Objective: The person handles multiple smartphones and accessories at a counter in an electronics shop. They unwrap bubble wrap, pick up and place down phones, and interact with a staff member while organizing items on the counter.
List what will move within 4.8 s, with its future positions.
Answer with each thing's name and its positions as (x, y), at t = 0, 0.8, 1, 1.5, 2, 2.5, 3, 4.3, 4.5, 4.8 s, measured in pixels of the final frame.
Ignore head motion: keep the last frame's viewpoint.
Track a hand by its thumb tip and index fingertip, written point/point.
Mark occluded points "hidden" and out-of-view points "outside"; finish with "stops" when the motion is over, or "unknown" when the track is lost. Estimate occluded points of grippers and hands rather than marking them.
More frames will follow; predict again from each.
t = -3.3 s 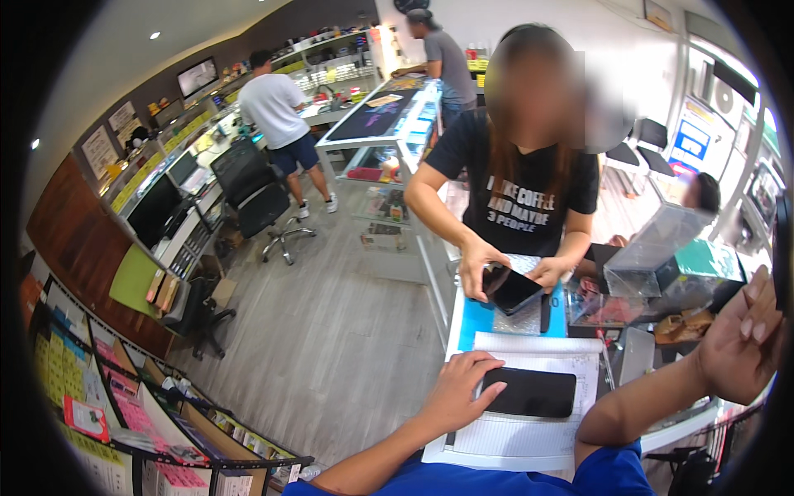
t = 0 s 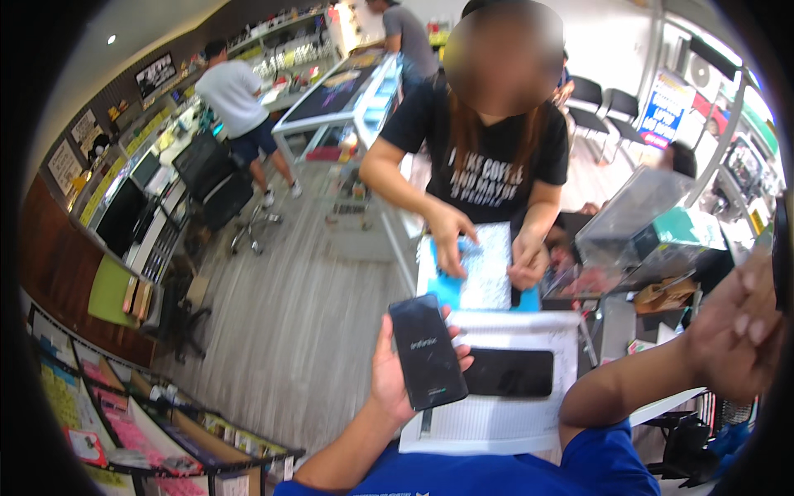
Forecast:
dark Infinix phone back cover: (427, 351) (420, 333) (420, 333) (446, 301) (455, 291) (457, 266) stops
left hand: (381, 316)/(447, 310) (373, 316)/(422, 299) (372, 314)/(424, 295) (381, 277)/(459, 266) (405, 265)/(467, 260) (416, 279)/(460, 285) (461, 350)/(456, 342) (490, 391)/(496, 334) stops

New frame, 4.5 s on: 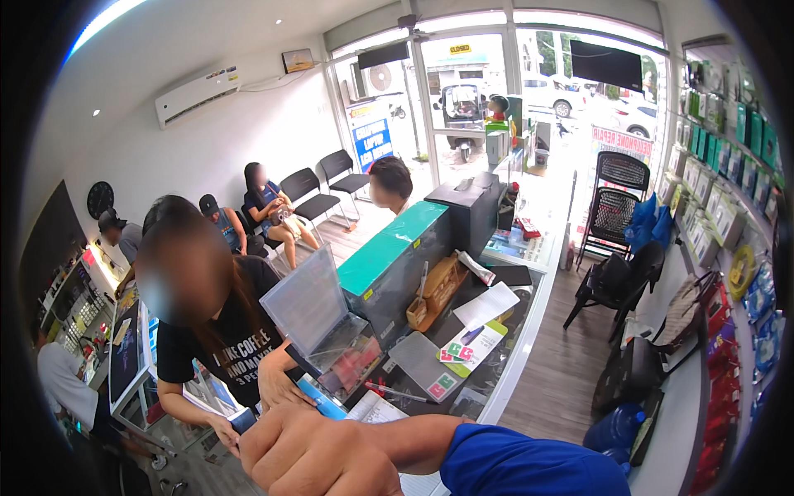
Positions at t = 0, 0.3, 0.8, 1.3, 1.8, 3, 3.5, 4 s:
left hand: (383, 484)/(336, 455) (383, 483)/(336, 453) (381, 485)/(333, 457) (386, 480)/(338, 456) (398, 486)/(340, 455) (392, 477)/(368, 451) (389, 476)/(343, 448) (388, 476)/(363, 452)
right hand: outside outside outside outside (444, 419)/(375, 448) (412, 468)/(332, 472) (396, 457)/(329, 467) (389, 460)/(319, 465)

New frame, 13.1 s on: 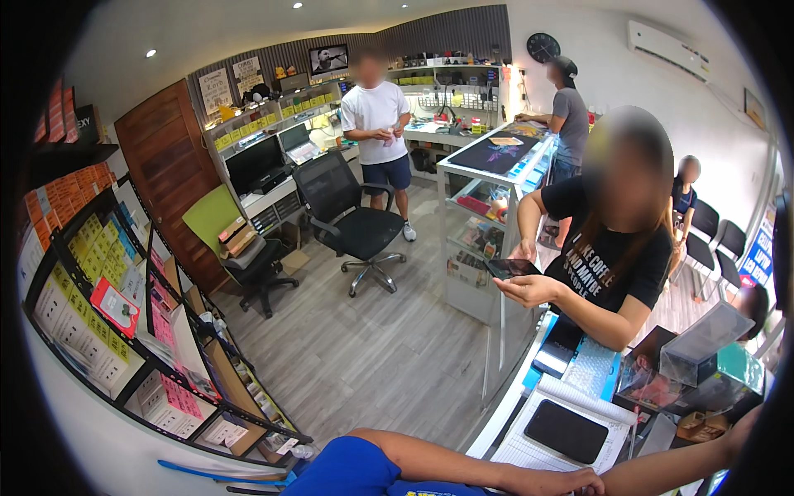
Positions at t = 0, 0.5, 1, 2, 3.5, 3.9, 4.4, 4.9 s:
left hand: outside outside outside outside outside outside outside/(569, 490) (520, 455)/(529, 450)

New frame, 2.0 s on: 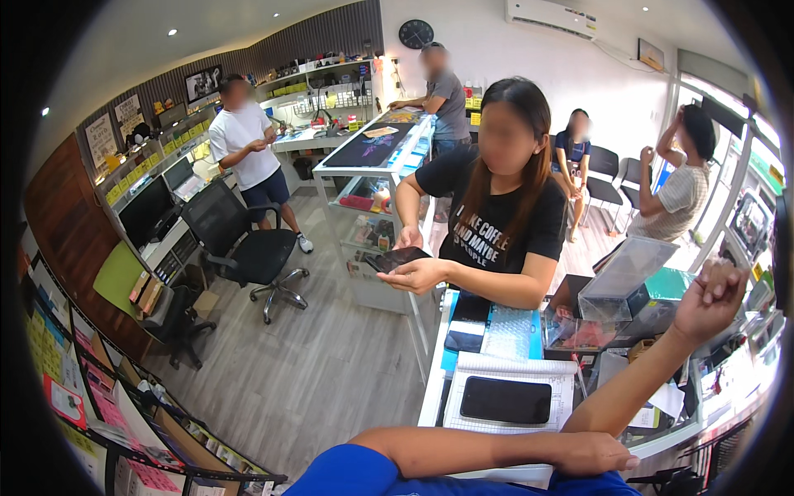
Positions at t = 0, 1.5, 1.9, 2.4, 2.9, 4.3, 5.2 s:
all-black smartphone: hidden hidden hidden (737, 390) (688, 396) (746, 353) (153, 80)
left hand: (631, 464)/(624, 471) (543, 481)/(568, 457) (548, 481)/(586, 449) (519, 465)/(535, 454) (464, 437)/(474, 428) (506, 443)/(510, 429) (284, 410)/(299, 403)
right hand: (743, 274)/(730, 286) (757, 320)/(748, 339) (761, 317)/(753, 330) (719, 253)/(691, 256) (687, 399)/(697, 394) (748, 369)/(746, 355) outside/(311, 0)

